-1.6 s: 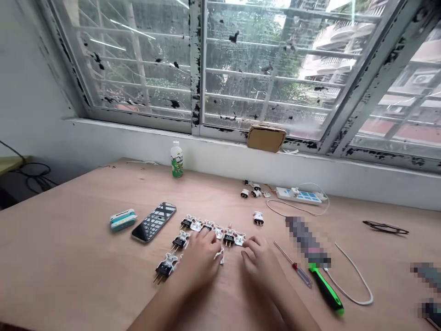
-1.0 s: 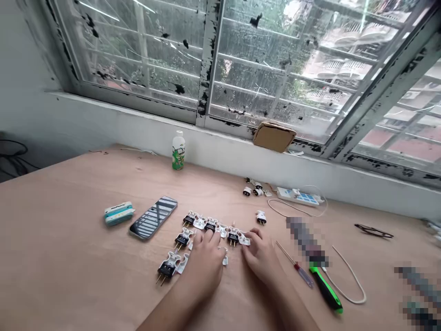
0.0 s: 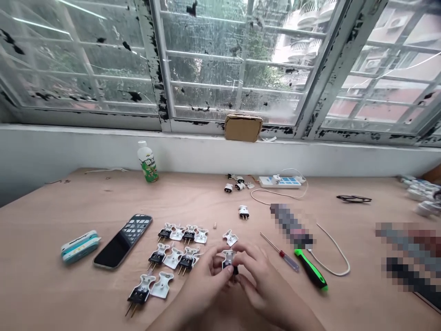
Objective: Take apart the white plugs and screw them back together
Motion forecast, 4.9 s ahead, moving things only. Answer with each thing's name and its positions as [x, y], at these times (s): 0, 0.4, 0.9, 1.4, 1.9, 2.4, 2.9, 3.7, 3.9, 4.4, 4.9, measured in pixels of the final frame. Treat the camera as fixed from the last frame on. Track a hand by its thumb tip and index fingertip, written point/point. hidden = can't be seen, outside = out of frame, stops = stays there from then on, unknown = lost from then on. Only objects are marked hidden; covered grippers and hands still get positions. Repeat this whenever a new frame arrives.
white plug half with black pronged core: [229, 261] [232, 276] [235, 280] [238, 280] [237, 279] [237, 280] [235, 277] [231, 274] [228, 267] [224, 264] [227, 267]
white plug cover: [230, 237] [230, 237] [230, 237] [230, 237] [230, 237] [230, 237] [230, 237] [230, 237] [230, 237] [237, 252] [242, 257]
small white plastic insert: [214, 225] [214, 225] [223, 242] [236, 266] [235, 266] [235, 267] [234, 265] hidden hidden hidden hidden
left hand: [234, 265]/[230, 245] [241, 289]/[234, 265] [243, 285]/[234, 262] [246, 285]/[238, 266] [246, 283]/[239, 265] [246, 284]/[237, 265] [244, 287]/[239, 267] [242, 282]/[232, 258] [236, 272]/[228, 254] [232, 266]/[223, 251] [234, 267]/[225, 252]
right hand: [246, 278]/[231, 271] [227, 230]/[226, 230] [225, 236]/[225, 235] [239, 264]/[239, 263] [239, 266]/[238, 264] [238, 267]/[238, 265] [236, 268]/[237, 264] [241, 248]/[238, 249] [236, 260]/[227, 242] [239, 261]/[236, 258] [242, 263]/[237, 258]

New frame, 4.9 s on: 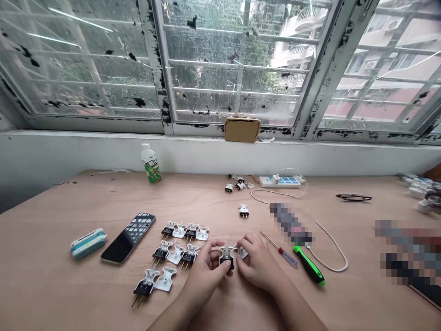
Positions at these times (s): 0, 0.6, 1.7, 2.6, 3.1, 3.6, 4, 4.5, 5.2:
white plug half with black pronged core: [227, 258] [226, 258] [224, 256] [225, 256] [224, 252] [223, 252] [226, 252] [226, 249] [230, 254]
left hand: [234, 258]/[225, 246] [233, 258]/[224, 245] [232, 258]/[223, 245] [231, 257]/[223, 244] [230, 256]/[222, 242] [229, 256]/[222, 240] [231, 256]/[223, 238] [230, 254]/[222, 236] [238, 266]/[227, 245]
right hand: [242, 257]/[237, 253] [242, 258]/[241, 253] [245, 255]/[243, 255] [249, 251]/[245, 256] [253, 243]/[253, 248] [245, 246]/[248, 246] [244, 251]/[243, 255] [240, 258]/[240, 261] [236, 259]/[236, 254]

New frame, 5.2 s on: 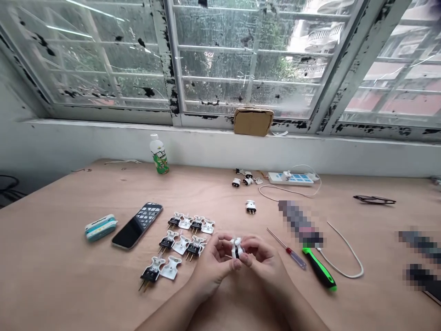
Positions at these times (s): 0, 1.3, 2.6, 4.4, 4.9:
green and black screwdriver: [319, 268] [319, 268] [319, 268] [317, 298] [314, 294]
left hand: [243, 262]/[232, 240] [238, 250]/[234, 236] stops
right hand: [241, 254]/[241, 249] [252, 237]/[249, 243] [246, 241]/[248, 241] [322, 309]/[322, 291] [319, 305]/[319, 286]

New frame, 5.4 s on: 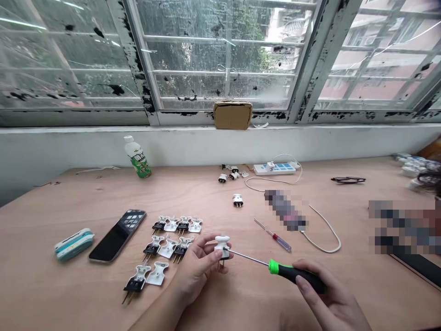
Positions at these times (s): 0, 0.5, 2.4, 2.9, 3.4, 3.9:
green and black screwdriver: [296, 276] [289, 274] [292, 289] [294, 287] [295, 289] [304, 309]
left hand: [224, 250]/[220, 237] [223, 251]/[219, 239] [224, 253]/[221, 235] [224, 256]/[222, 235] [224, 257]/[222, 236] [228, 260]/[225, 238]
right hand: [298, 280]/[295, 267] [294, 269]/[289, 264] [296, 297]/[300, 267] [304, 297]/[299, 269] [301, 298]/[301, 272] [309, 320]/[311, 297]

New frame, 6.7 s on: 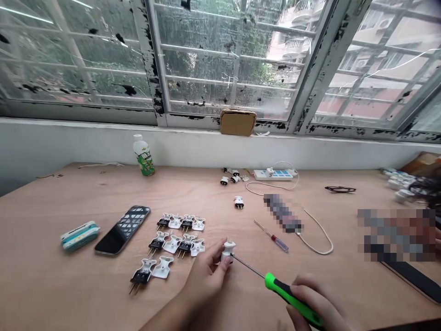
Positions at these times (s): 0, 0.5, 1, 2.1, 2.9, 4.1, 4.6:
white plug half with black pronged core: [227, 252] [227, 253] [228, 214] [228, 201] stops
green and black screwdriver: hidden hidden [324, 268] [291, 245] stops
white plug half with black pronged core: [185, 245] [185, 245] hidden [186, 243] [207, 263] [212, 268] [211, 263]
white plug cover: [197, 247] [197, 247] [197, 247] [197, 247] [229, 257] [232, 256] [228, 256]
left hand: [230, 257]/[228, 238] [228, 257]/[228, 238] [231, 212]/[228, 207] [186, 253]/[192, 246] [200, 286]/[212, 277] [211, 284]/[215, 265] [208, 273]/[216, 258]

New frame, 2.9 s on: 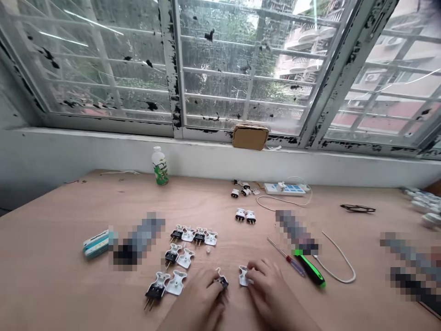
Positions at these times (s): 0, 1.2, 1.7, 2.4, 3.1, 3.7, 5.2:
white plug half with black pronged core: [221, 280] [224, 286] [225, 281] [235, 253] [234, 252] [237, 255] hidden
white plug cover: [244, 276] [246, 275] [242, 274] [247, 276] [249, 279] [254, 252] hidden
left hand: [214, 307]/[227, 297] [226, 305]/[229, 284] [224, 293]/[231, 276] [240, 265]/[237, 242] [243, 263]/[234, 240] [248, 264]/[238, 245] unknown
right hand: [255, 283]/[244, 285] [245, 276]/[243, 282] [249, 272]/[244, 276] [254, 248]/[250, 245] [249, 287]/[241, 278] [258, 259]/[254, 248] [228, 245]/[227, 244]

